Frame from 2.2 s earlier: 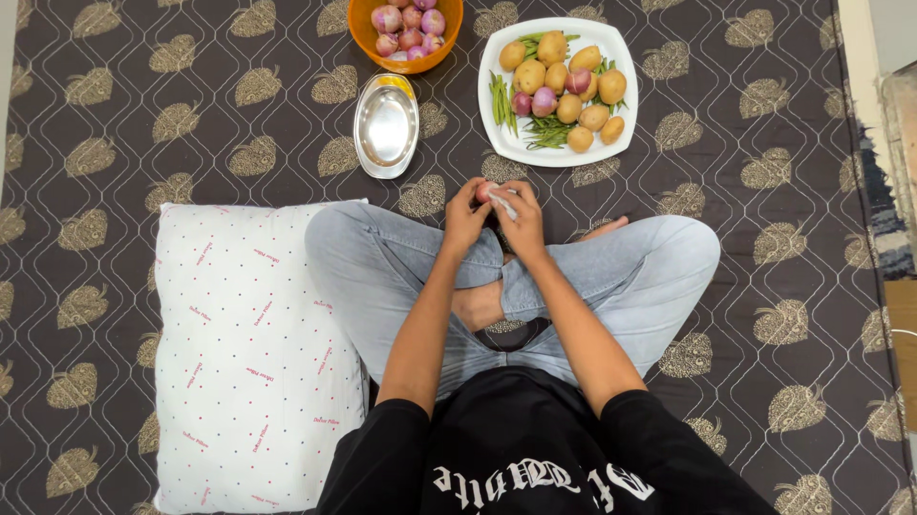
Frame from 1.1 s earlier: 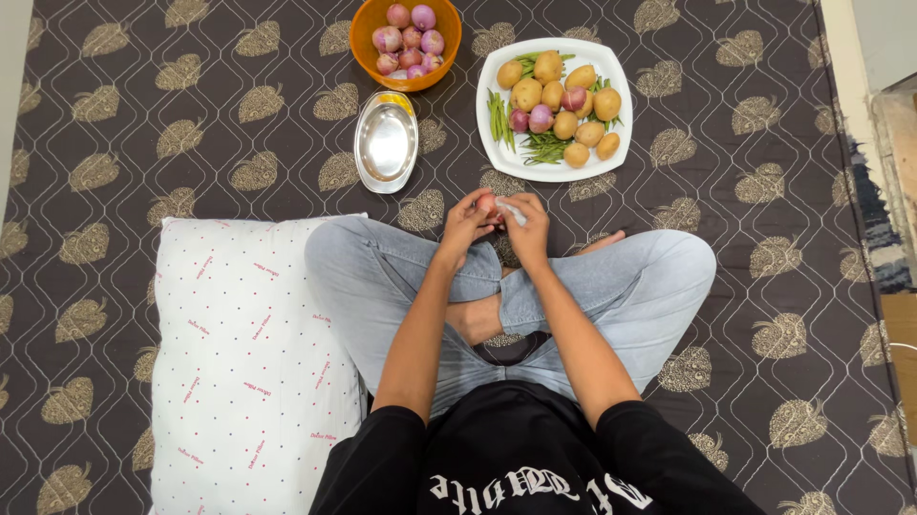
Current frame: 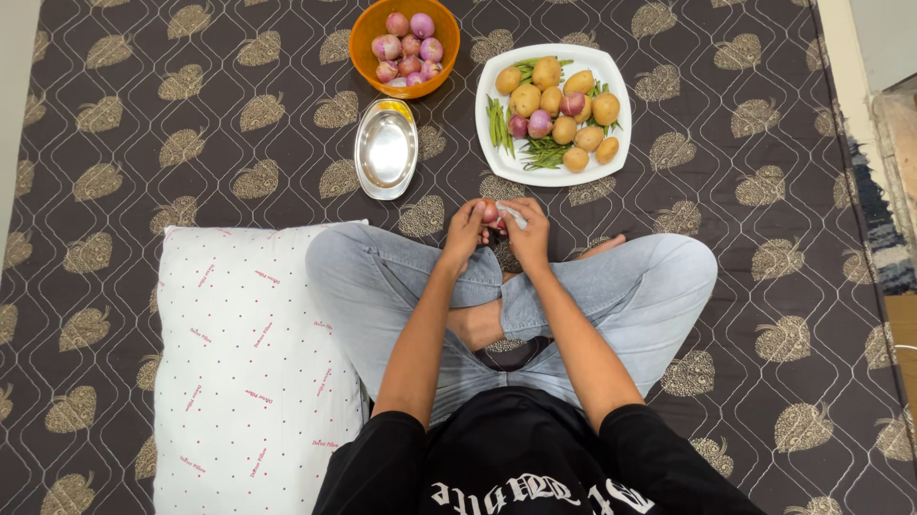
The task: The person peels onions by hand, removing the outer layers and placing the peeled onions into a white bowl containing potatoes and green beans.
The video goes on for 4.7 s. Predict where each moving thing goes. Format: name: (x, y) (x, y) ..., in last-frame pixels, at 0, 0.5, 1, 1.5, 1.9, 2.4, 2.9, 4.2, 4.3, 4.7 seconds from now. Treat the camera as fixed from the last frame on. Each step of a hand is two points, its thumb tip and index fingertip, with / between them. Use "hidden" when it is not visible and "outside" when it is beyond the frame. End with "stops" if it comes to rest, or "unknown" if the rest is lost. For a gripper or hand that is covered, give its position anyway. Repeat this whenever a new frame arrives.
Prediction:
small pinkish onion: (489, 213) (486, 210) (487, 210) (487, 209) (481, 188) (482, 190) (470, 183) (477, 186) stops
white and maroon wiping cloth: (513, 216) (504, 219) (511, 215) (513, 211) (508, 191) (505, 185) (499, 187) stops
left hand: (481, 202)/(490, 203) (477, 199)/(492, 203) (479, 199)/(494, 202) (476, 197)/(492, 200) (468, 175)/(487, 180) (472, 176)/(487, 186) (459, 169)/(476, 179) (468, 169)/(479, 184) stops
right hand: (501, 213)/(500, 202) (498, 219)/(495, 208) (502, 213)/(500, 203) (501, 208)/(499, 199) (499, 188)/(497, 177) (493, 187)/(490, 175) (492, 189)/(487, 177) (491, 195)/(481, 181) (494, 190)/(485, 176) (494, 189)/(485, 175)

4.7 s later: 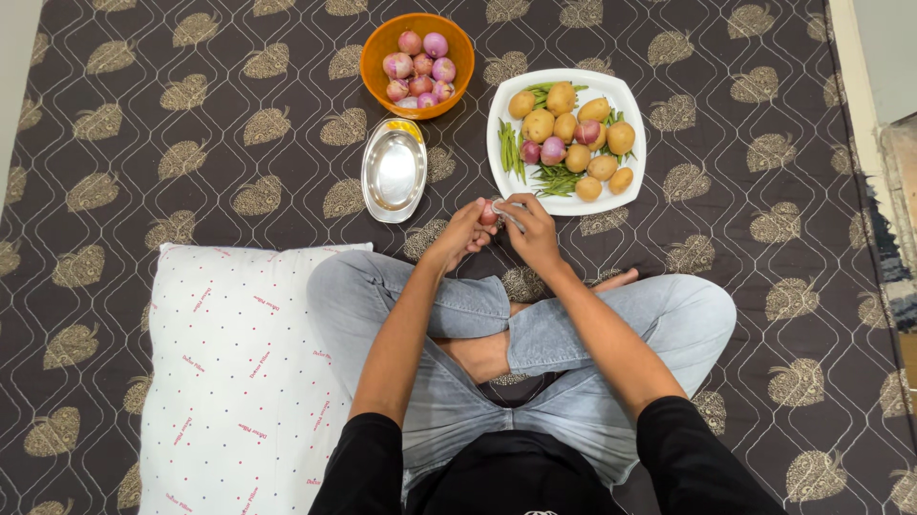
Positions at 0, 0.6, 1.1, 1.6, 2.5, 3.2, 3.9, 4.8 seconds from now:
small pinkish onion: (487, 213) (485, 210) (486, 206) (490, 207) (536, 172) (536, 172) hidden hidden
reddish onion: (420, 86) (420, 86) (420, 86) (420, 86) (420, 86) (453, 117) (487, 149) (497, 166)
white and maroon wiping cloth: (507, 213) (499, 217) (505, 214) (510, 218) (584, 167) (549, 128) (526, 149) (520, 163)
left hand: (480, 199)/(494, 207) (482, 199)/(490, 210) (478, 195)/(492, 206) (482, 197)/(497, 204) (509, 154)/(497, 138) (419, 62)/(420, 58) (472, 149)/(473, 152) (504, 176)/(497, 150)
right hand: (506, 218)/(498, 204) (500, 224)/(491, 210) (502, 221)/(496, 208) (506, 219)/(500, 206) (584, 155)/(586, 146) (546, 121)/(548, 113) (521, 146)/(521, 134) (515, 165)/(510, 149)

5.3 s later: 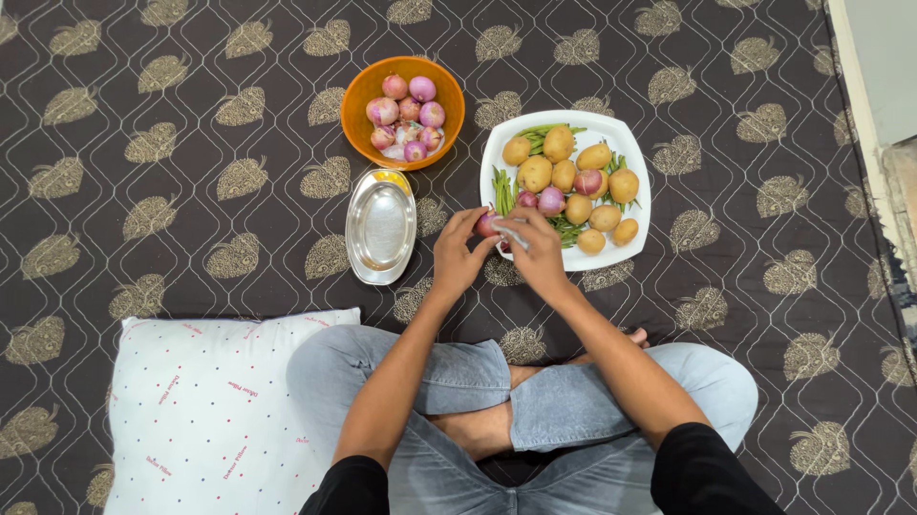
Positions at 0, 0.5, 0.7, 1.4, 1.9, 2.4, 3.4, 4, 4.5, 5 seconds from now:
left hand: (498, 238)/(485, 207) (491, 229)/(489, 207) (487, 224)/(489, 204) (482, 221)/(494, 216) (473, 220)/(488, 216) (472, 217)/(478, 214) (470, 214)/(481, 209) (477, 217)/(486, 211) (486, 221)/(497, 215) (475, 215)/(492, 211)

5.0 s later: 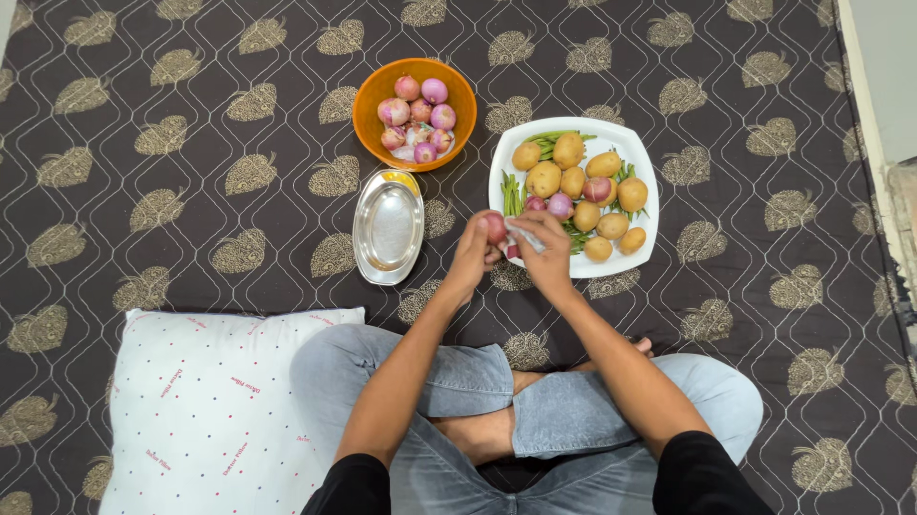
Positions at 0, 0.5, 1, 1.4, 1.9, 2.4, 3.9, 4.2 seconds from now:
reddish onion: (491, 227) (486, 224) (495, 231) (493, 232) (465, 220) (496, 223) (497, 240) (494, 240)
white and maroon wiping cloth: (523, 237) (516, 242) (526, 237) (522, 237) (495, 231) (528, 235) (521, 238) (518, 239)
left hand: (482, 220)/(499, 216) (477, 218)/(492, 214) (485, 224)/(496, 215) (488, 227)/(498, 219) (468, 222)/(472, 208) (510, 241)/(493, 204) (505, 257)/(499, 220) (502, 255)/(494, 220)
right hand: (514, 233)/(510, 220) (509, 240)/(507, 226) (515, 234)/(512, 221) (517, 236)/(511, 223) (495, 231)/(492, 216) (520, 229)/(517, 214) (515, 238)/(505, 224) (515, 246)/(503, 234)

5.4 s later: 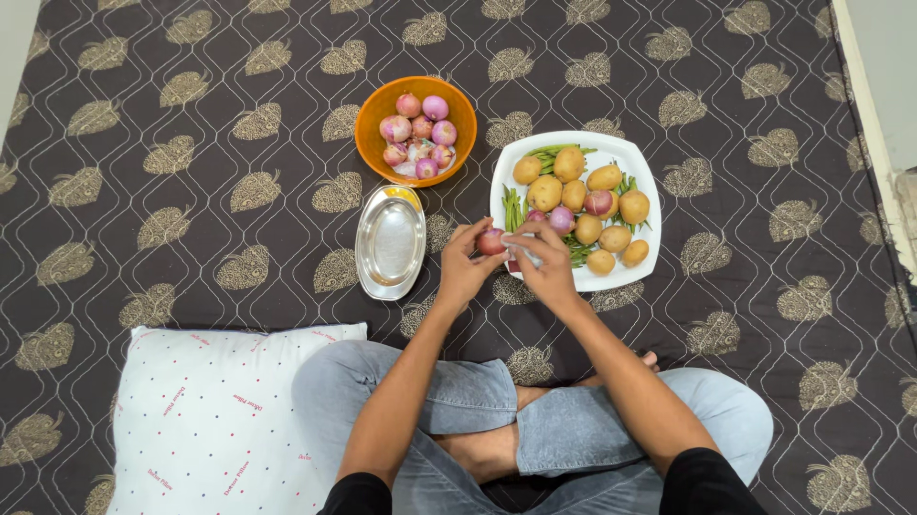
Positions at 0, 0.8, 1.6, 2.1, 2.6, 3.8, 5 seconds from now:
left hand: (510, 257)/(496, 218) (504, 253)/(495, 225) (494, 241)/(497, 227) (480, 233)/(492, 230) (481, 233)/(498, 230) (484, 236)/(500, 252) (495, 236)/(504, 240)

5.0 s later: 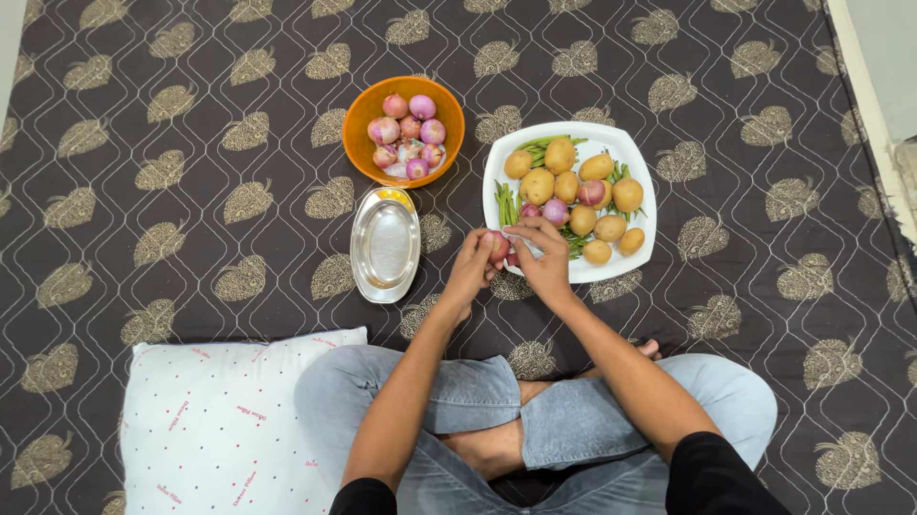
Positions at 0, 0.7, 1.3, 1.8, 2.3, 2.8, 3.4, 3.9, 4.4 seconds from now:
reddish onion: (496, 246) (478, 235) (562, 243) (576, 257) stops
purple onion: (415, 167) (415, 167) (415, 167) (415, 167) (417, 157) (418, 147) (413, 142) (485, 232) (490, 232)
white and maroon wiping cloth: (521, 245) (509, 251) (632, 186) (605, 192) (579, 192) (575, 191) (568, 200) (515, 234) (515, 236)
left hand: (489, 232)/(499, 235) (473, 233)/(482, 228) (560, 252)/(569, 239) (527, 230)/(524, 223) (422, 158)/(409, 146) (422, 159)/(407, 128) (425, 153)/(409, 127) (491, 246)/(476, 215) (494, 239)/(485, 216)
right hand: (515, 240)/(509, 227) (503, 251)/(494, 241) (629, 173)/(632, 164) (598, 182)/(603, 168) (577, 198)/(581, 166) (572, 192)/(574, 170) (561, 199)/(562, 177) (513, 234)/(500, 219) (511, 241)/(497, 227)

